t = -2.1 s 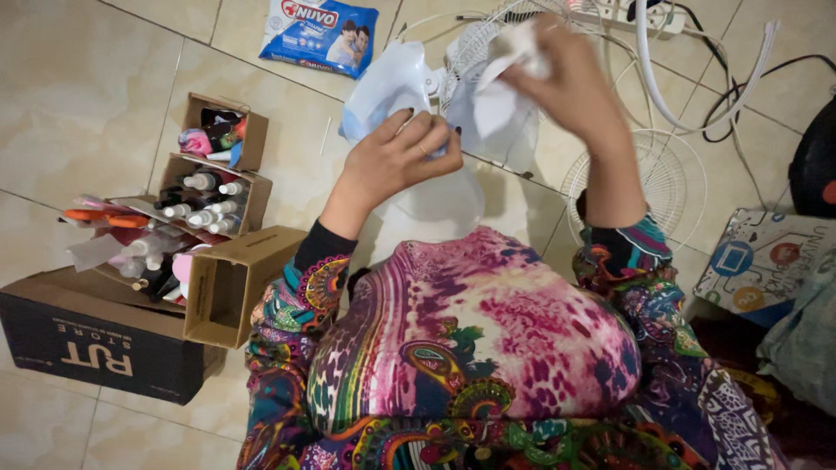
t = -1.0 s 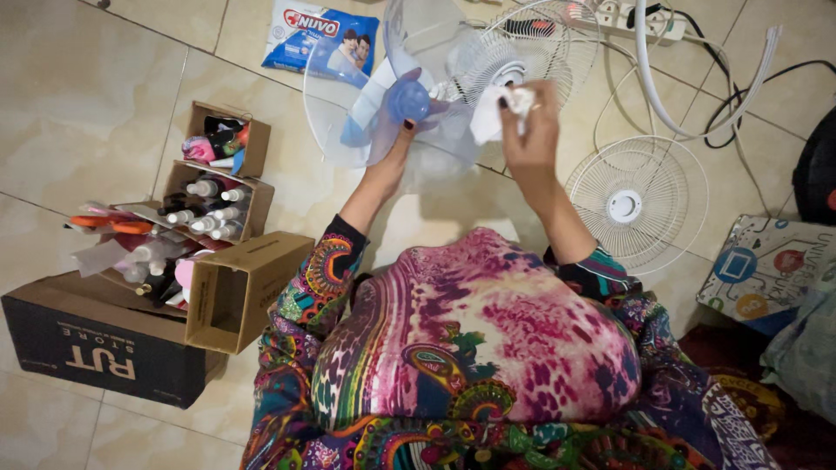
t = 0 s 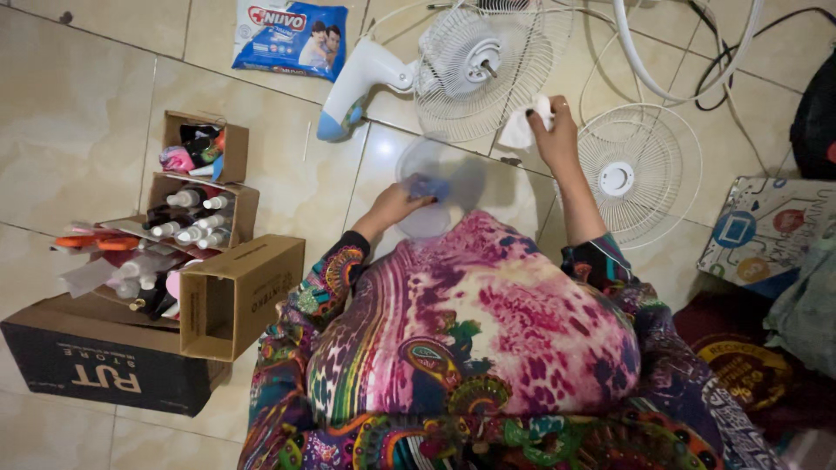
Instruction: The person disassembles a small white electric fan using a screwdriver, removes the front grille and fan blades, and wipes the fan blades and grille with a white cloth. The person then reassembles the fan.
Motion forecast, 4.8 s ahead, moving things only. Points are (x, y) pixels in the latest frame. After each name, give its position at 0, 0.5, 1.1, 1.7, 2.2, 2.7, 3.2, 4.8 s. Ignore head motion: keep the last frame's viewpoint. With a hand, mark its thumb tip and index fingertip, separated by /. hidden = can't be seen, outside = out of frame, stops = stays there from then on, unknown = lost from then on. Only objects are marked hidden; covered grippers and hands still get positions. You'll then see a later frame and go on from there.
translucent blue fan blade: (435, 188) (449, 210) stops
white cloth: (525, 123) (511, 89) (509, 86) (511, 45) (453, 48) (427, 104) (420, 104) (433, 112)
white fan body with rear grille: (451, 59) (486, 50) (488, 50) (463, 36) (444, 57) (448, 51) (443, 60) (460, 73)
left hand: (430, 203)/(425, 185) (402, 103)/(407, 58) (433, 108)/(433, 84) (427, 113)/(420, 83) (436, 131)/(414, 92) (440, 132)/(428, 100) (430, 132)/(423, 103) (452, 138)/(434, 120)
right hand: (533, 117)/(547, 106) (518, 73)/(530, 59) (531, 65)/(517, 83) (519, 41)/(528, 4) (459, 58)/(464, 41) (436, 98)/(438, 76) (429, 103)/(425, 91) (436, 92)/(434, 82)

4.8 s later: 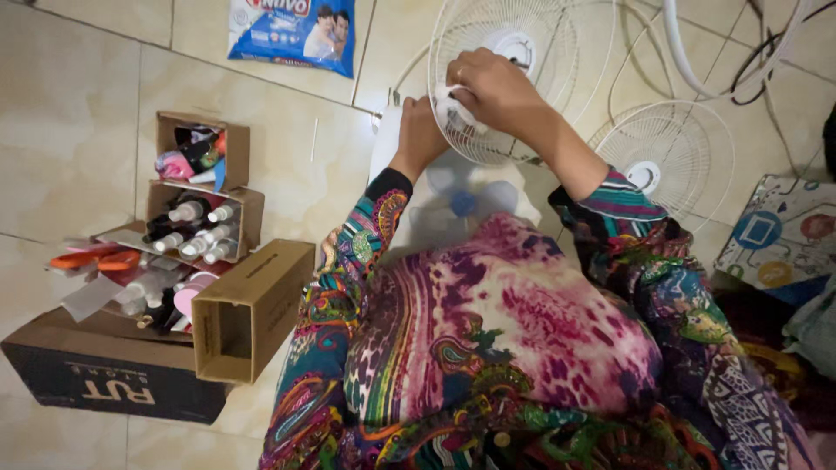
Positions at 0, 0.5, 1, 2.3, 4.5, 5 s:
white cloth: (453, 107) (434, 118) hidden (473, 105) hidden hidden
white fan body with rear grille: (490, 72) (483, 68) (473, 74) (472, 71) (472, 66) (482, 76)
left hand: (469, 128)/(450, 108) (456, 125)/(445, 99) (458, 132)/(445, 92) (457, 128)/(445, 89) (458, 120)/(437, 68) (458, 128)/(441, 91)
right hand: (457, 85)/(456, 75) (448, 122)/(443, 109) (471, 19)/(472, 17) (488, 108)/(490, 99) unknown

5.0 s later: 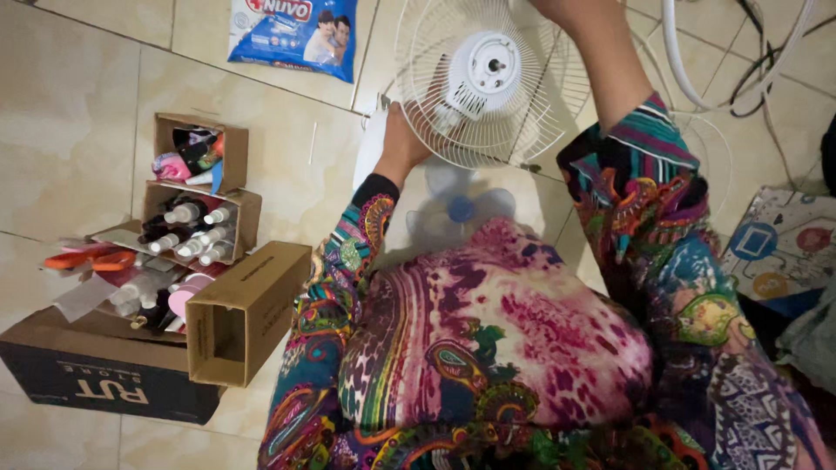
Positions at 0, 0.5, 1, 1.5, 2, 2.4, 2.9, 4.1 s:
white cloth: hidden hidden (567, 45) (569, 74) (584, 109) (621, 102) (439, 88) (535, 15)
white fan body with rear grille: (477, 78) (478, 92) (471, 68) (445, 41) (436, 27) (427, 55) (423, 92) (432, 101)
left hand: (452, 129)/(435, 93) (445, 143)/(445, 97) (430, 114)/(465, 72) (398, 96)/(386, 31) (414, 55)/(368, 12) (442, 100)/(363, 44) (449, 127)/(387, 79) (465, 153)/(421, 97)

